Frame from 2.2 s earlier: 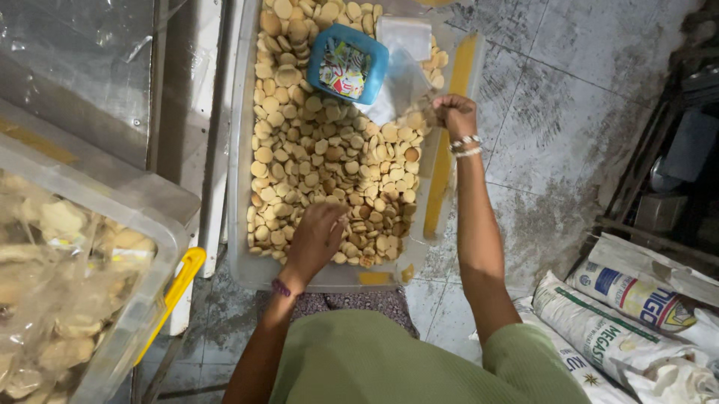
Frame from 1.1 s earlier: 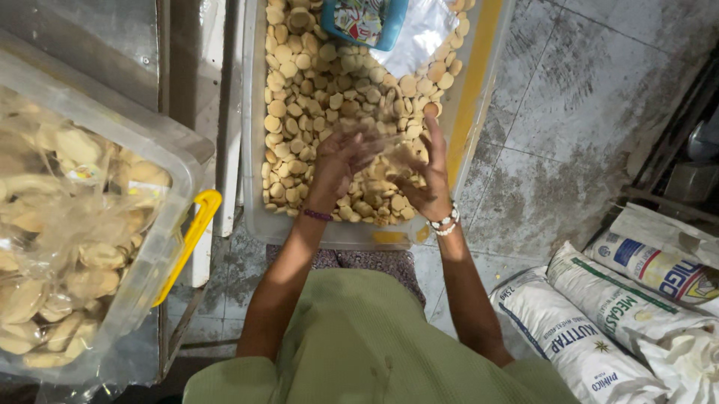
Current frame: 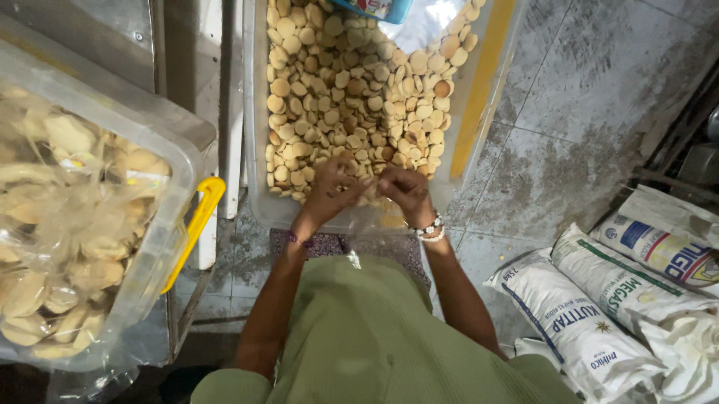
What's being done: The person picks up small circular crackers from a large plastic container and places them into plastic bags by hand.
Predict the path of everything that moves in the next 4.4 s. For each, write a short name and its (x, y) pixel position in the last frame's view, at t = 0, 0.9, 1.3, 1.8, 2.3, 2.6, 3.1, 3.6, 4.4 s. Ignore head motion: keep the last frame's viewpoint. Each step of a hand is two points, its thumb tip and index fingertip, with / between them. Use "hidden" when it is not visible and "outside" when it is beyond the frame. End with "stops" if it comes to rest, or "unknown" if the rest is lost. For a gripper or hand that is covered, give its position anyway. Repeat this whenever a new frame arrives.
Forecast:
small clear plastic bag: (368, 219) (341, 176) (349, 174) (360, 145) (357, 146) (360, 146) (362, 147) (346, 153) (321, 170)
handful of round crackers: hidden (417, 85) (413, 80) (425, 139) (406, 158) (369, 145) (361, 147) (346, 153) (321, 170)
left hand: (358, 182)/(357, 186) (326, 167)/(334, 159) (332, 165)/(339, 159) (336, 144)/(346, 136) (337, 144)/(349, 128) (343, 150)/(355, 127) (346, 151)/(360, 128) (334, 164)/(342, 154) (313, 194)/(322, 188)
right hand: (381, 181)/(380, 190) (399, 94)/(428, 68) (403, 85)/(418, 66) (443, 126)/(424, 110) (417, 157)/(401, 129) (380, 164)/(370, 133) (379, 156)/(373, 133) (346, 172)/(348, 164) (343, 205)/(342, 194)

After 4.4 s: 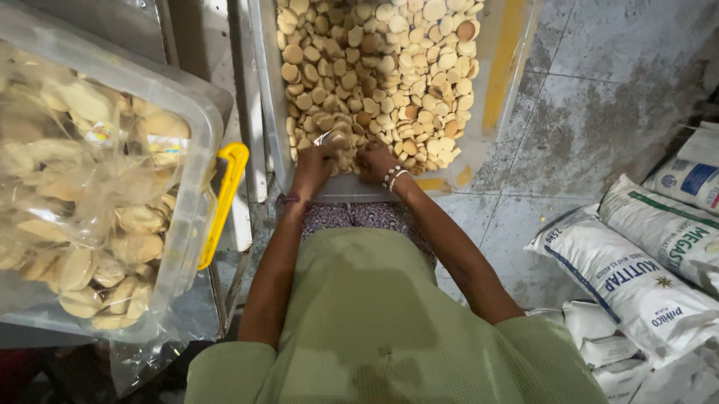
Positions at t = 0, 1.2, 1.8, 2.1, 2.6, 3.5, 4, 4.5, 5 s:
small clear plastic bag: (335, 135) (361, 118) (366, 121) (363, 121) (373, 125) (410, 131) (440, 48) (436, 5) (440, 74)
handful of round crackers: (368, 151) (434, 130) (446, 121) (461, 96) (418, 122) hidden hidden hidden hidden
left hand: (329, 160)/(337, 153) (343, 120)/(349, 107) (347, 124)/(353, 111) (345, 128)/(351, 114) (355, 132)/(363, 112) (394, 96)/(378, 98) (420, 27)/(411, 15) (390, 63)/(384, 57) (426, 83)/(430, 12)
right hand: (361, 171)/(359, 160) (437, 127)/(411, 115) (467, 98)/(443, 101) (461, 81)/(458, 85) (410, 116)/(406, 108) (429, 87)/(422, 92) (462, 50)/(456, 32) (425, 110)/(405, 80) (455, 55)/(457, 56)

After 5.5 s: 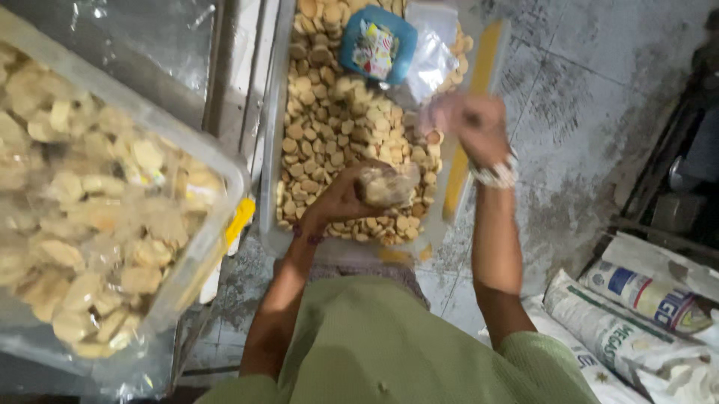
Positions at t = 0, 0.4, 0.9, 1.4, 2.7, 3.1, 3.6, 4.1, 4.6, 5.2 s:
small clear plastic bag: (388, 185) (364, 159) (358, 138) (360, 144) (357, 127) (358, 128) (354, 117) (361, 134) (357, 173) (38, 395)
small colorful paper label: hidden hidden hidden hidden (388, 55) (393, 52) (398, 74) hidden hidden outside
left hand: (390, 216)/(395, 173) (371, 188)/(368, 146) (363, 164)/(358, 127) (366, 169)/(361, 134) (363, 153)/(355, 116) (365, 151)/(355, 116) (361, 144)/(352, 107) (357, 155)/(351, 114) (371, 198)/(356, 138) outside
right hand: (431, 115)/(430, 116) (374, 50)/(376, 47) (390, 58)/(389, 45) (387, 60)/(380, 50) (390, 59)/(400, 55) (399, 54)/(400, 55) (400, 71)/(402, 61) (404, 138)/(383, 128) (382, 185)/(359, 180) (44, 357)/(18, 361)

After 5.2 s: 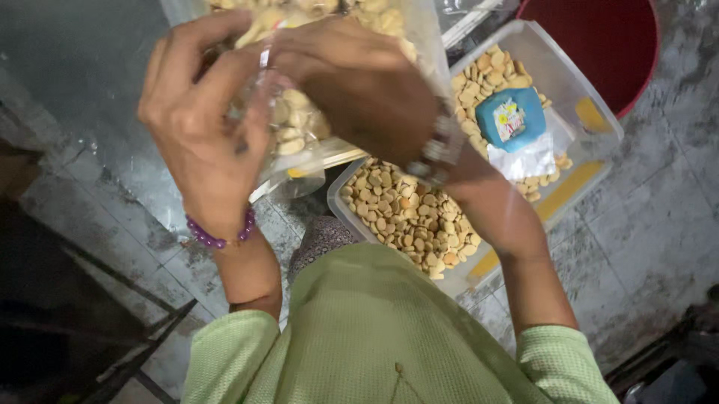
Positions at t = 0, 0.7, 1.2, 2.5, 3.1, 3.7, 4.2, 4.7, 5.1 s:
small clear plastic bag: (281, 112) (205, 123) stops
small clear plastic bag: hidden (544, 148) (516, 175) (474, 182) (485, 150) (472, 157) (438, 174) (427, 182) (432, 183)
small colorful paper label: (266, 58) (190, 115) stops
small colorful paper label: hidden hidden hidden hidden (506, 131) (484, 165) hidden hidden hidden
left hand: (264, 84)/(274, 55) (493, 176)/(500, 166) (490, 186)/(502, 165) (477, 167)/(482, 161) (468, 137)/(474, 136) (457, 150)/(475, 138) (419, 173)/(436, 160) (412, 181)/(427, 167) (416, 181)/(431, 169)
right hand: (317, 89)/(308, 76) (526, 150)/(527, 145) (506, 186)/(504, 179) (504, 165)/(500, 161) (497, 137)/(503, 129) (484, 171)/(479, 170) (440, 209)/(454, 194) (467, 208)/(475, 197) (443, 197)/(447, 188)

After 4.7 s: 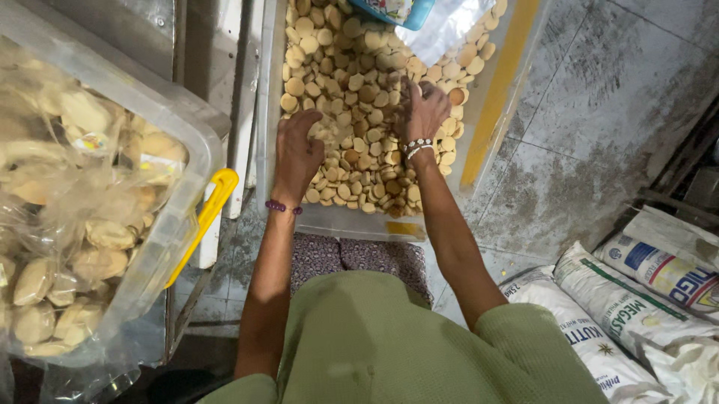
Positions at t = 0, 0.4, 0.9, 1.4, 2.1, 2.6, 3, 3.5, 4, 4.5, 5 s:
small clear plastic bag: (328, 131) (334, 128) (336, 123) (346, 122) (362, 119) (378, 133) (347, 151) (338, 154) (367, 140) (376, 121) (380, 123)
handful of round crackers: hidden hidden (365, 96) (429, 107) (412, 124) (383, 131) hidden hidden hidden hidden hidden
handful of round crackers: hidden hidden hidden hidden hidden hidden hidden (327, 111) (426, 128) (450, 124) (413, 122)
left hand: (312, 142)/(317, 115) (316, 139)/(323, 114) (320, 135)/(326, 111) (328, 131)/(336, 108) (347, 129)/(355, 110) (366, 139)/(373, 112) (351, 161)/(353, 153) (344, 174)/(342, 156) (348, 147)/(357, 121) (355, 137)/(366, 110) (365, 137)/(376, 108)
right hand: (405, 110)/(406, 94) (375, 114)/(373, 102) (360, 111)/(354, 99) (432, 93)/(431, 94) (408, 117)/(399, 98) (397, 135)/(386, 116) (330, 119)/(325, 94) (319, 118)/(317, 113) (433, 130)/(432, 119) (464, 114)/(449, 100) (429, 112)/(415, 99)

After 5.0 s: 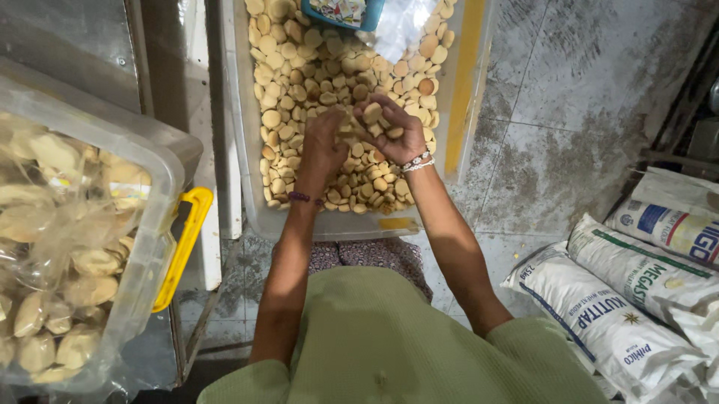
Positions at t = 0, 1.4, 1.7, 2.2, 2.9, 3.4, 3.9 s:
small clear plastic bag: (349, 127) (375, 132) (367, 119) (335, 122) outside hidden hidden
left hand: (337, 142)/(342, 113) (359, 111)/(357, 110) (355, 114)/(351, 113) (330, 134)/(323, 114) outside (220, 98)/(194, 57) (373, 108)/(377, 101)
right hand: (391, 108)/(377, 98) (390, 128)/(388, 128) (382, 147)/(374, 144) (374, 126)/(359, 123) outside (259, 37)/(254, 20) (394, 54)/(386, 41)

